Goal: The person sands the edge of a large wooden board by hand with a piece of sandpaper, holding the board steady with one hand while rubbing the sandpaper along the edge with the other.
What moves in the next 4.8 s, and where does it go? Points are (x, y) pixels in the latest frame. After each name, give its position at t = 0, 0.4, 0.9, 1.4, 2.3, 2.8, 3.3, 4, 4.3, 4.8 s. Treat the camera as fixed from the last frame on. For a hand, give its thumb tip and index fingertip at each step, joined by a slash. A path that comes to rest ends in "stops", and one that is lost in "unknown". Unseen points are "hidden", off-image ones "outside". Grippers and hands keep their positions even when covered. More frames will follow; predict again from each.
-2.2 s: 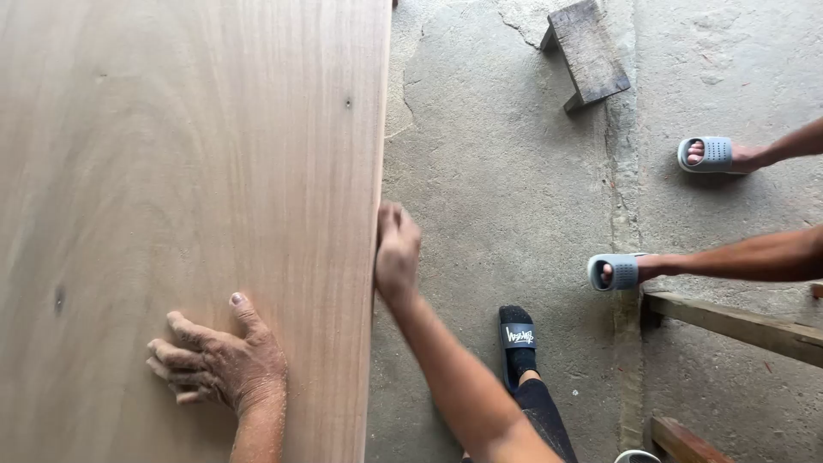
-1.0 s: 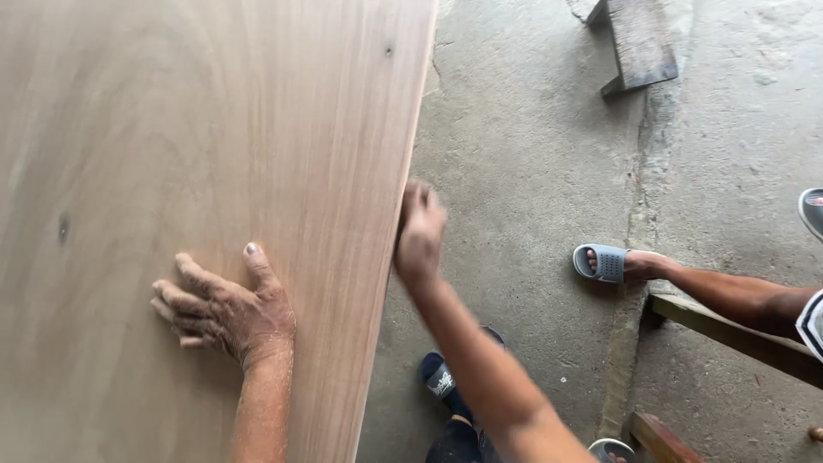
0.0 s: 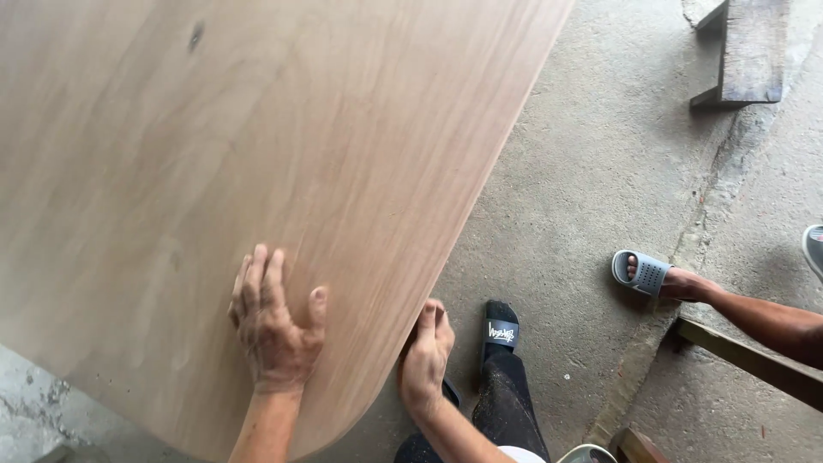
dark reddish-brown piece of sandpaper: (411, 338) (458, 234) (450, 238) (438, 266) (421, 304) (449, 237) (441, 260) (456, 222) (419, 307) (425, 288)
right hand: (434, 303)/(409, 305) (487, 204)/(461, 201) (474, 211)/(445, 212) (461, 242)/(431, 253) (449, 280)/(417, 281) (477, 214)/(445, 215) (470, 232)/(436, 237) (484, 193)/(452, 200) (437, 274)/(416, 273) (441, 251)/(418, 245)

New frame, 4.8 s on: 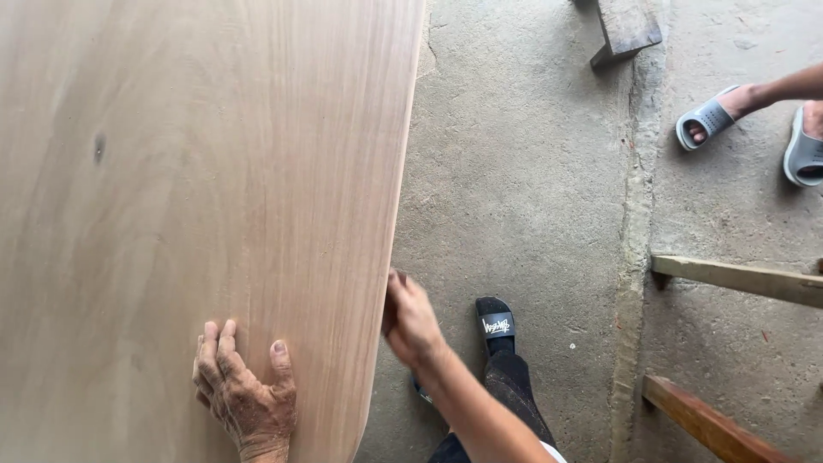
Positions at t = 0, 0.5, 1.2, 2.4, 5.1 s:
dark reddish-brown piece of sandpaper: (388, 310) (404, 207) (395, 256) (408, 152) (421, 239)
left hand: (279, 343)/(228, 324) (271, 348)/(227, 334) (273, 345)/(233, 330) (268, 343)/(230, 332) (291, 347)/(253, 334)
right hand: (392, 271)/(371, 271) (422, 181)/(400, 189) (407, 217)/(391, 223) (419, 122)/(402, 130) (428, 205)/(412, 219)

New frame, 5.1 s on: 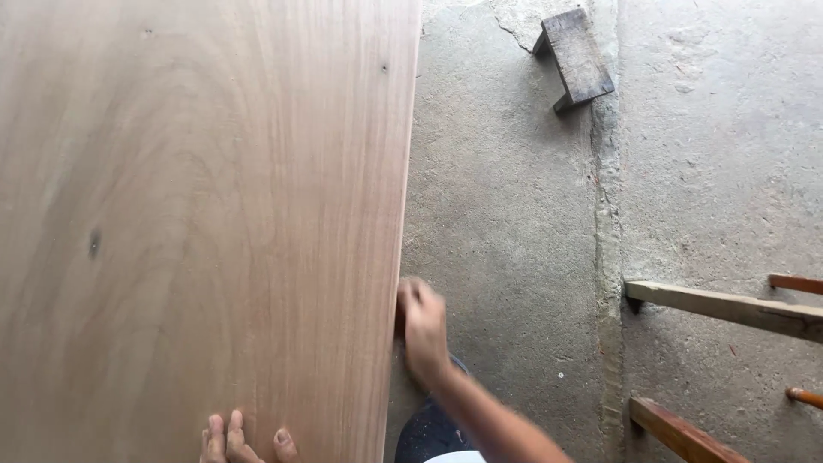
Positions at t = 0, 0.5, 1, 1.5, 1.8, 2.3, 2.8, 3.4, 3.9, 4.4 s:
dark reddish-brown piece of sandpaper: (400, 313) (397, 374) outside outside outside outside outside (387, 455) (377, 453) (393, 413)
left hand: (276, 428)/(237, 418) (290, 401)/(247, 384) (294, 402)/(250, 387) (289, 391)/(245, 378) (284, 391)/(239, 379) (286, 383)/(238, 371) stops
right hand: (405, 279)/(390, 291) (403, 343)/(388, 351) (397, 428)/(380, 436) outside (386, 451)/(368, 450) outside (384, 447)/(367, 442) (392, 443)/(379, 431) (388, 435)/(371, 425) (395, 398)/(375, 405)

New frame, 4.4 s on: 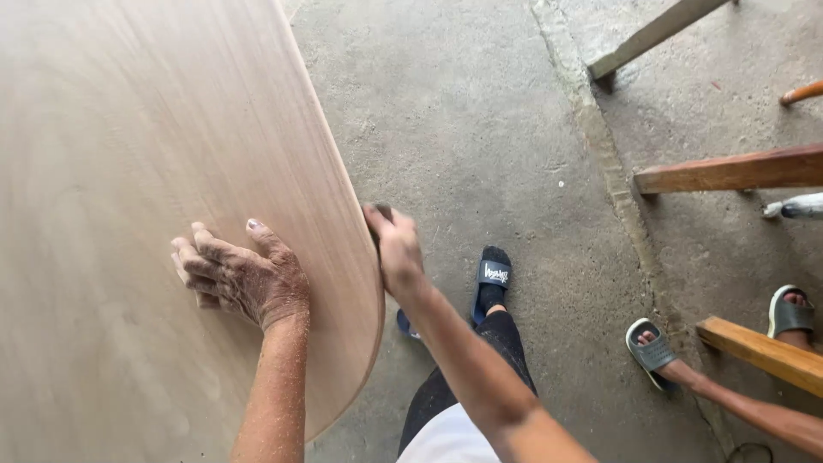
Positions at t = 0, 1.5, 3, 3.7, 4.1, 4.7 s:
dark reddish-brown piece of sandpaper: (378, 224) (380, 233) (394, 262) (348, 164) (348, 161) (342, 145)
left hand: (255, 228)/(195, 227) (260, 230)/(201, 228) (261, 225)/(198, 221) (208, 135)/(136, 156) (187, 79)/(118, 107) (185, 82)/(112, 107)
right hand: (372, 206)/(358, 225) (376, 215)/(360, 232) (386, 236)/(367, 250) (339, 145)/(329, 162) (342, 134)/(331, 155) (335, 119)/(321, 147)

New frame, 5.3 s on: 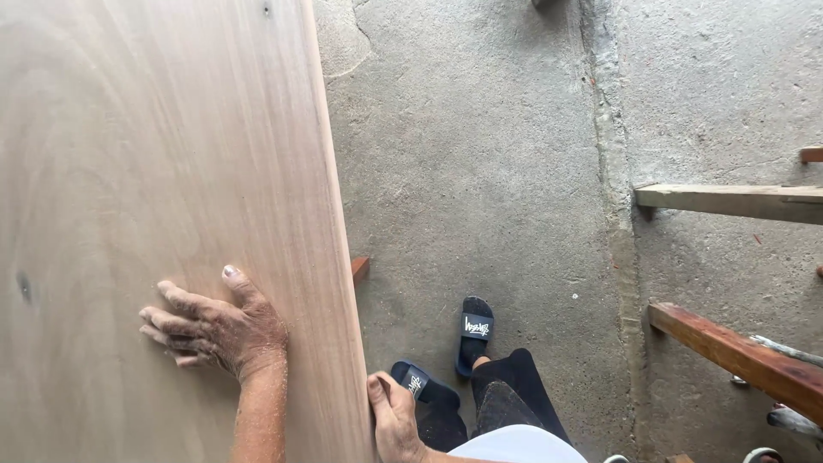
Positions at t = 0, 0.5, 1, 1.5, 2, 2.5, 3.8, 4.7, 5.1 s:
dark reddish-brown piece of sandpaper: (364, 327) (358, 300) (350, 197) (348, 62) (334, 37) (336, 128) outside (337, 104) (332, 74)
left hand: (232, 269)/(159, 286) (237, 276)/(164, 293) (242, 276)/(166, 291) (253, 267)/(178, 271) (294, 128)/(224, 86) outside outside outside outside
right hand: (372, 367)/(360, 381) (363, 277)/(344, 286) (348, 168)/(330, 181) (343, 35)/(328, 58) (330, 4)/(317, 30) (334, 90)/(322, 119) outside (342, 68)/(324, 103) outside/(307, 18)

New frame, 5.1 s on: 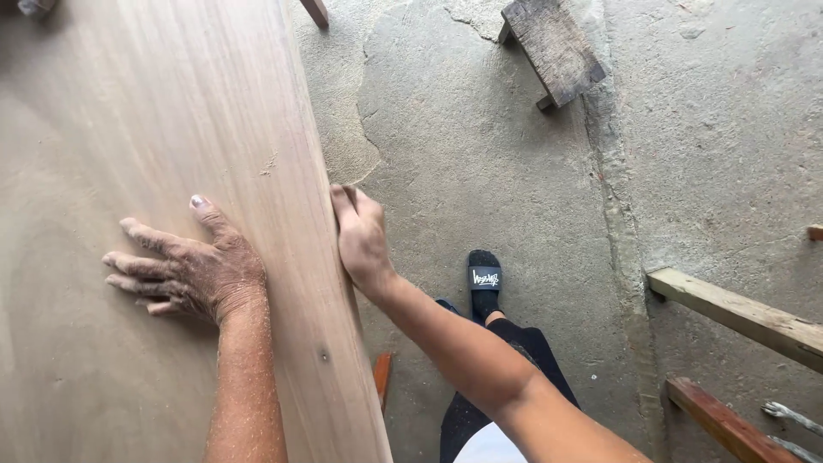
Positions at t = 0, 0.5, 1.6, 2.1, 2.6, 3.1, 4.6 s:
dark reddish-brown piece of sandpaper: (354, 275) (345, 235) (354, 290) (360, 318) (359, 314) (345, 254) (341, 224)
left hand: (198, 201)/(117, 226) (209, 191)/(130, 213) (204, 194)/(126, 215) (204, 201)/(127, 220) (204, 207)/(125, 228) (206, 212)/(128, 235) (209, 214)/(130, 237)
right hand: (342, 186)/(327, 216) (349, 203)/(329, 226) (353, 264)/(346, 288) (353, 290)/(345, 312) (354, 284)/(347, 310) (342, 220)/(329, 247) (340, 193)/(323, 219)

